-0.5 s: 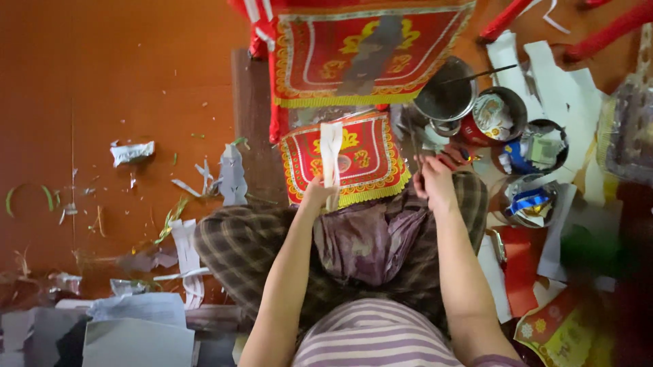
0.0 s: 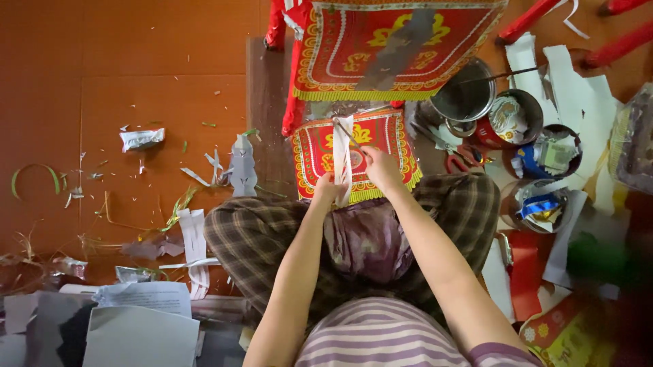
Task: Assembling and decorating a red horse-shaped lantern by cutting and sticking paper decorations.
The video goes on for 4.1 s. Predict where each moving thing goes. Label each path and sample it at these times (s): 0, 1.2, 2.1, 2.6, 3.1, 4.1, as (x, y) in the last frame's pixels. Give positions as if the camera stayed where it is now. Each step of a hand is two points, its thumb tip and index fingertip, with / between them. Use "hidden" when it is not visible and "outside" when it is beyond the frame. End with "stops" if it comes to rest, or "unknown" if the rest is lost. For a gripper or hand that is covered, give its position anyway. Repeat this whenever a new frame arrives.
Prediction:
yellow fringed paper strip with white back: (343, 159) (341, 153) (336, 162) (338, 157) (343, 161) (358, 138)
thin glue applicator stick: (349, 137) (361, 216) (350, 187) (339, 141) hidden hidden
left hand: (352, 186)/(343, 177) (337, 181)/(338, 181) (342, 187)/(344, 191) (345, 186)/(349, 184) (344, 184)/(345, 186) (328, 190)/(326, 145)
right hand: (368, 158)/(359, 149) (386, 234)/(368, 223) (374, 212)/(364, 200) (352, 152)/(349, 169) (411, 158)/(408, 154) (386, 123)/(385, 107)

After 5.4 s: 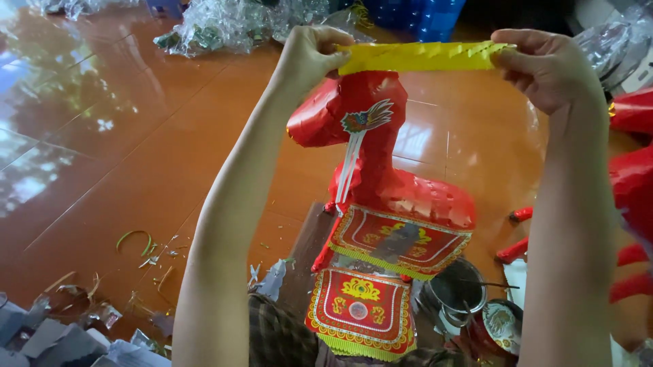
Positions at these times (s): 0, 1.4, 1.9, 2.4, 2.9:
yellow fringed paper strip with white back: (423, 56) (415, 79) (396, 81) stops
left hand: (349, 57)/(353, 42) (353, 59)/(355, 53) (348, 56)/(350, 49) (351, 57)/(350, 46) (352, 63)/(352, 58)
right hand: (503, 53)/(497, 39) (470, 115)/(468, 110) (414, 142)/(413, 138) (392, 150)/(390, 141) (398, 147)/(391, 145)

